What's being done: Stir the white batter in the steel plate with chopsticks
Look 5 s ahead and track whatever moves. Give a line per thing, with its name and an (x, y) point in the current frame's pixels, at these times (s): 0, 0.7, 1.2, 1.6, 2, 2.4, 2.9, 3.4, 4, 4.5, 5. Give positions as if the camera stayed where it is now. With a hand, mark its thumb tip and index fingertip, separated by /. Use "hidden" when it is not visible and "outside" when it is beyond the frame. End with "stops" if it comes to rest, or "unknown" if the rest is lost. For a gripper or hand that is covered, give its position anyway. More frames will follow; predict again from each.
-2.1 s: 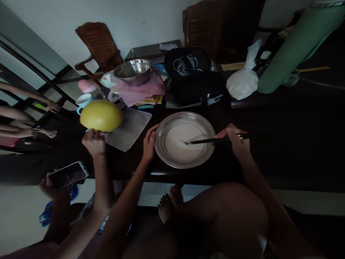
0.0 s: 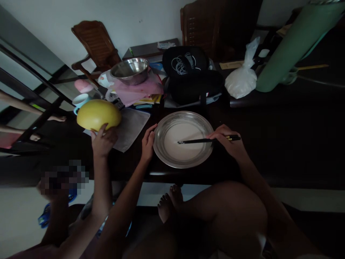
right hand: (215, 133)/(211, 139) (219, 132)/(214, 141) (215, 133)/(210, 139) (215, 133)/(210, 139) (215, 133)/(210, 139) (214, 134)/(210, 139) (217, 132)/(212, 138) (222, 129)/(216, 138) (215, 133)/(210, 139) (219, 130)/(213, 137) (221, 130)/(214, 139)

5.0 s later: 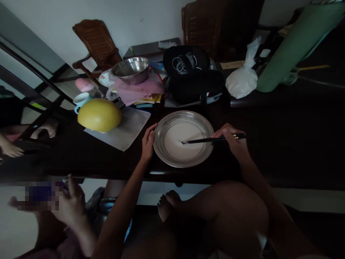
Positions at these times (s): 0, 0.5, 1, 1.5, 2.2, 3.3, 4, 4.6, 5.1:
right hand: (221, 129)/(214, 138) (214, 134)/(209, 140) (218, 130)/(212, 136) (225, 128)/(217, 137) (216, 131)/(211, 137) (216, 132)/(211, 138) (220, 129)/(214, 137) (217, 130)/(212, 137) (220, 129)/(215, 137)

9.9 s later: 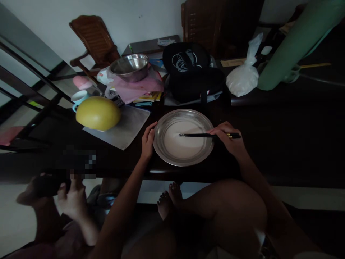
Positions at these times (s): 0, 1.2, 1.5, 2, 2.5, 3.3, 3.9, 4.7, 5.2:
pair of black chopsticks with gold bands: (210, 135) (210, 134) (208, 137) (214, 135) (216, 137) (216, 137) (209, 138) (209, 136) (217, 133)
right hand: (216, 130)/(211, 136) (217, 130)/(212, 134) (215, 131)/(210, 137) (220, 128)/(214, 135) (225, 126)/(217, 135) (226, 126)/(218, 136) (215, 131)/(210, 137) (215, 131)/(210, 137) (224, 125)/(216, 133)

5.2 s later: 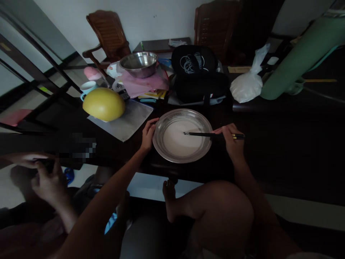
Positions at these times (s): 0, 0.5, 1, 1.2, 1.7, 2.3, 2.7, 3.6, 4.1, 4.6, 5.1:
pair of black chopsticks with gold bands: (214, 135) (209, 139) (209, 136) (213, 139) (203, 136) (215, 131) (215, 132) (213, 132) (205, 132) (211, 127) (213, 129)
right hand: (221, 127)/(213, 134) (218, 129)/(211, 137) (217, 129)/(211, 136) (223, 128)/(215, 137) (210, 126)/(205, 135) (222, 118)/(216, 129) (222, 119)/(215, 129) (221, 117)/(216, 128) (213, 121)/(210, 130) (218, 118)/(214, 126) (221, 116)/(216, 126)

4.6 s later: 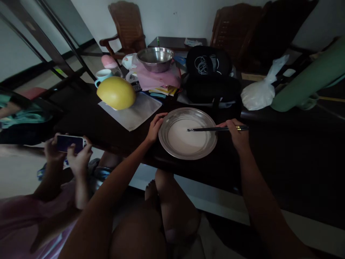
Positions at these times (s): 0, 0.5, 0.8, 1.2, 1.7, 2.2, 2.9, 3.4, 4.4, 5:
pair of black chopsticks with gold bands: (218, 129) (220, 131) (219, 130) (221, 130) (216, 134) (212, 132) (219, 132) (212, 133) (216, 128) (215, 134)
left hand: (163, 118)/(167, 115) (164, 119)/(167, 115) (164, 119)/(167, 115) (164, 119)/(167, 115) (163, 118)/(167, 115) (167, 109)/(171, 108) (169, 113)/(174, 114) stops

